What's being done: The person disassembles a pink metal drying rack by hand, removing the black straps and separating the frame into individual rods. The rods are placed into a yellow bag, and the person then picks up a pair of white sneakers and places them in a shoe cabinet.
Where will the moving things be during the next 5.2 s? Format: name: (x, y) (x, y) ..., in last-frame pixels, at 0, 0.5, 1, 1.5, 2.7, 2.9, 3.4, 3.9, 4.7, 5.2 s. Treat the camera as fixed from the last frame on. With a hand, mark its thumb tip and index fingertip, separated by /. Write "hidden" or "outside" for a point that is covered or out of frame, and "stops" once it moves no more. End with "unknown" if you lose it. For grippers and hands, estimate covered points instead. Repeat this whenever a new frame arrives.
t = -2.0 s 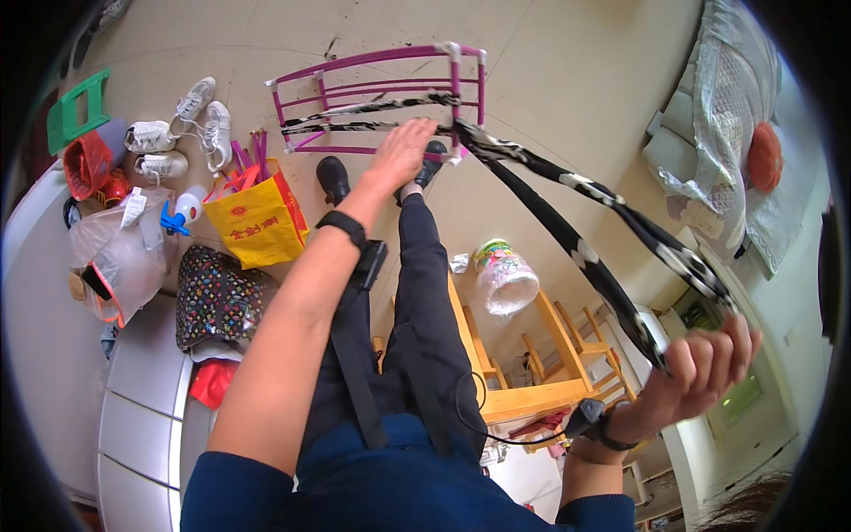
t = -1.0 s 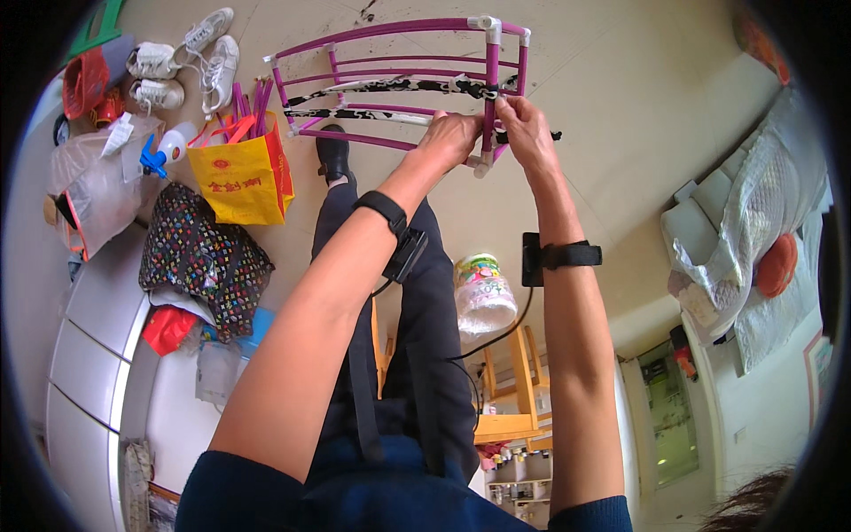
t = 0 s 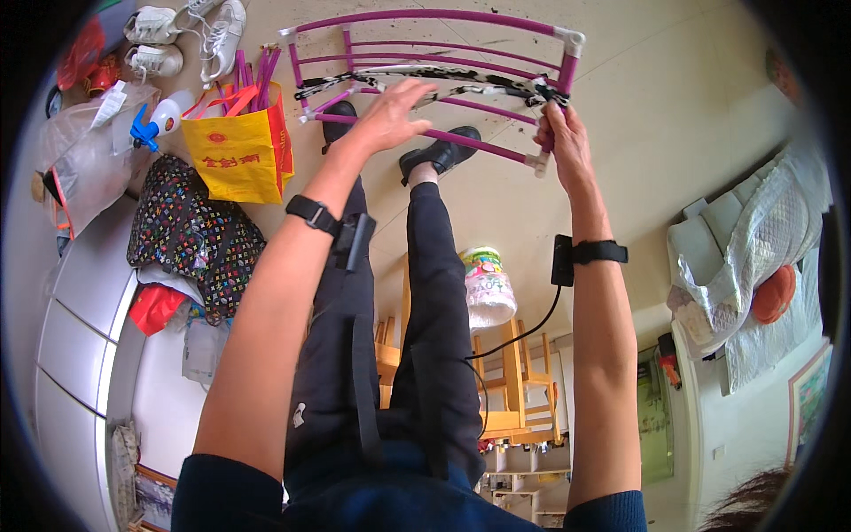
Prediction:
pink metal rack: (428, 82) (450, 98) (463, 86) (460, 84) (431, 77) (431, 77) (431, 77) (415, 75) (420, 71) (447, 83)
black and white fabric strap: (459, 84) (442, 90) (447, 81) (415, 122) (361, 143) (322, 98) (277, 94) (322, 76) (351, 92) (363, 138)
left hand: (423, 116)/(430, 88) (313, 90)/(298, 80) (351, 99)/(349, 82) (351, 102)/(351, 84) (351, 190)/(363, 175) (252, 74)/(261, 84) (253, 94)/(257, 84) (321, 76)/(324, 72) (335, 105)/(348, 82) (358, 116)/(367, 106)
right hand: (551, 103)/(543, 115) (564, 138)/(556, 149) (420, 122)/(409, 109) (393, 159)/(396, 142) (372, 166)/(387, 159) (415, 168)/(422, 160) (305, 104)/(309, 101) (328, 94)/(330, 76) (362, 124)/(359, 113) (349, 182)/(367, 184)

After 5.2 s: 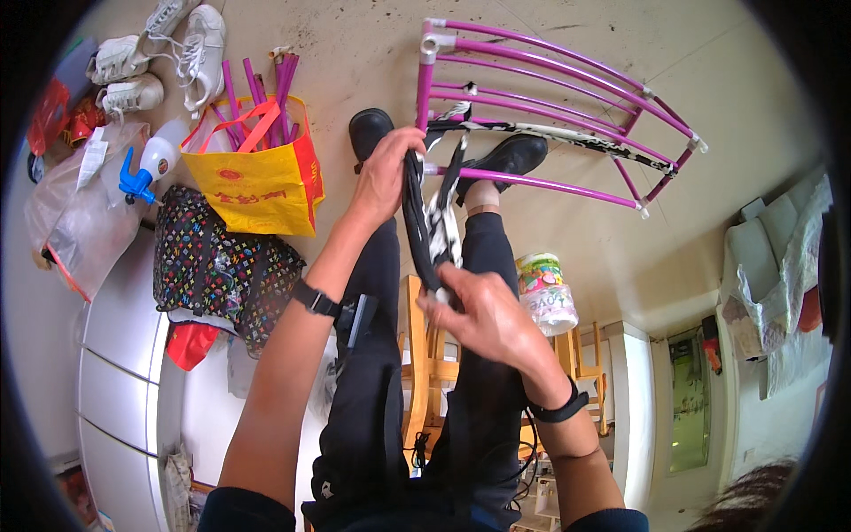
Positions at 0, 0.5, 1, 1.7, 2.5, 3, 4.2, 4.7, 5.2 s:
pink metal rack: (552, 113) (543, 104) (535, 101) (539, 104) (521, 123) (520, 201) (355, 196) (362, 193) (363, 201)
black and white fabric strap: (433, 219) (331, 148) (224, 130) (318, 73) (550, 102) (528, 166) (373, 212) (379, 226) (381, 221)
left hand: (412, 158)/(425, 144) (250, 194)/(266, 192) (106, 195)/(117, 175) (361, 90)/(363, 74) (579, 225)/(586, 204) (570, 296)/(576, 273) (452, 321)/(454, 295) (486, 304)/(486, 282) (477, 298)/(476, 281)
right hand: (424, 300)/(447, 294) (466, 184)/(468, 159) (463, 165)/(462, 152) (471, 146)/(473, 137) (647, 212)/(647, 189) (577, 308)/(584, 276) (484, 329)/(486, 295) (507, 335)/(523, 332) (506, 335)/(516, 333)

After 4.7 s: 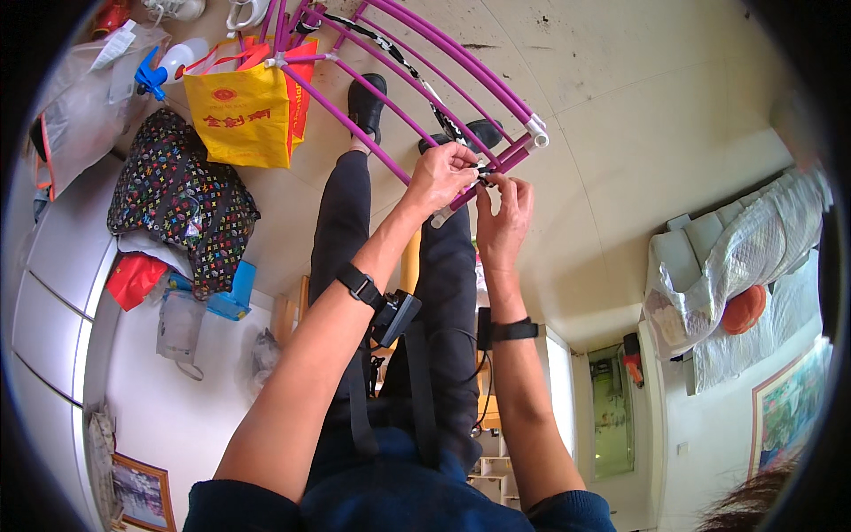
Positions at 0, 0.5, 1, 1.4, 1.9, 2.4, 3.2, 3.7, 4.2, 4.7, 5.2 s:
pink metal rack: (406, 90) (404, 93) (400, 96) (399, 92) (393, 95) (389, 92) (396, 93) (395, 89) (431, 65) (456, 40) (456, 40)
black and white fabric strap: (428, 96) (426, 97) (428, 120) (420, 101) (409, 91) (403, 88) (418, 103) (425, 103) (412, 132) (459, 351) (179, 478)
left hand: (473, 173)/(473, 162) (468, 168)/(468, 157) (458, 178)/(464, 178) (463, 179)/(457, 178) (454, 178)/(446, 173) (437, 166)/(428, 152) (434, 177)/(446, 165) (390, 137)/(399, 116) (417, 148)/(417, 131) outside (61, 451)/(56, 440)
right hand: (488, 191)/(502, 183) (486, 196)/(494, 192) (483, 190)/(481, 175) (479, 188)/(477, 177) (467, 192)/(470, 185) (455, 183)/(453, 170) (468, 183)/(475, 172) (444, 179)/(452, 155) (526, 144)/(543, 124) (440, 267)/(421, 235) outside

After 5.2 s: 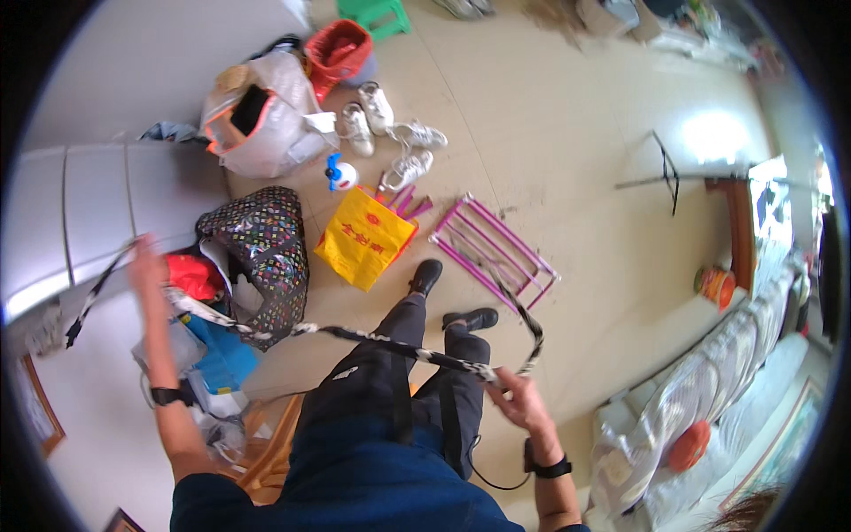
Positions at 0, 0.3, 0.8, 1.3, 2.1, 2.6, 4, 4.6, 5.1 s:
black and white fabric strap: (359, 338) (370, 408) (322, 390) (234, 416) (180, 310) (167, 290) (217, 322) hidden hidden
left hand: (157, 247)/(158, 239) (320, 422)/(332, 404) (345, 459)/(353, 430) (156, 391)/(177, 394) (177, 325)/(166, 308) (169, 300)/(161, 289) (217, 334)/(211, 330) (220, 346)/(222, 340) (246, 413)/(249, 404)
right hand: (486, 392)/(492, 386) (405, 440)/(411, 419) (343, 466)/(335, 451) (396, 454)/(397, 440) unknown

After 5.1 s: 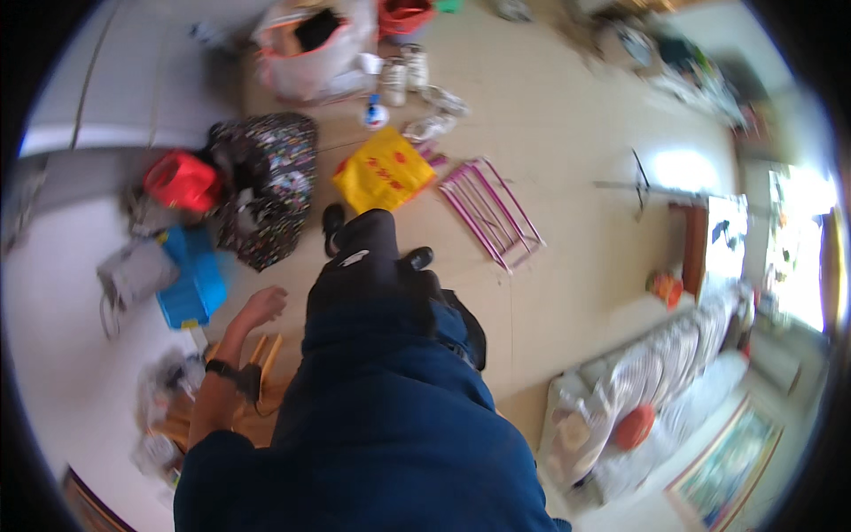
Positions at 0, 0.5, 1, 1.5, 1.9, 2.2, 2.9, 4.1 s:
left hand: (282, 303)/(284, 295) (369, 189)/(372, 182) (444, 219)/(442, 218) (446, 170)/(445, 170) (463, 188)/(461, 189) (495, 210)/(494, 212) (514, 234)/(513, 235) (474, 224)/(475, 220)
right hand: (475, 403)/(472, 395) (448, 418)/(443, 412) (512, 290)/(506, 289) (498, 250)/(492, 251) (519, 269)/(514, 271) (518, 275)/(513, 276) (520, 254)/(517, 255) (517, 264)/(515, 264)

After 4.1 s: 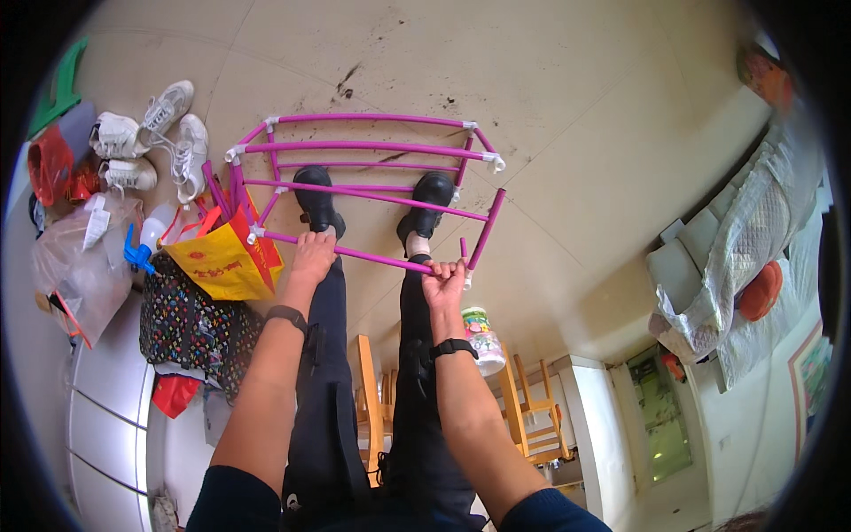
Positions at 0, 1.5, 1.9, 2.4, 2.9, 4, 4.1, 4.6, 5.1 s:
pink metal rack: (370, 180) (327, 170) (288, 170) (305, 160) (327, 141) (338, 165) stops
U-shaped pink rod section: (432, 239) (427, 251) (419, 252) (485, 276) (480, 291) (583, 408) (603, 428) (617, 484) (654, 509)
left hand: (331, 254)/(328, 242) (246, 210)/(240, 206) (275, 221)/(285, 224) (257, 230)/(255, 238) (268, 209)/(271, 216) (232, 354)/(235, 345) (214, 380)/(216, 370) (172, 444)/(174, 435) (171, 476)/(172, 465)
right hand: (465, 257)/(453, 272) (465, 300)/(439, 305) (415, 309)/(395, 325) (564, 334)/(536, 359) (554, 356)/(528, 379) (635, 488)/(604, 502) (633, 511)/(603, 524) outside outside

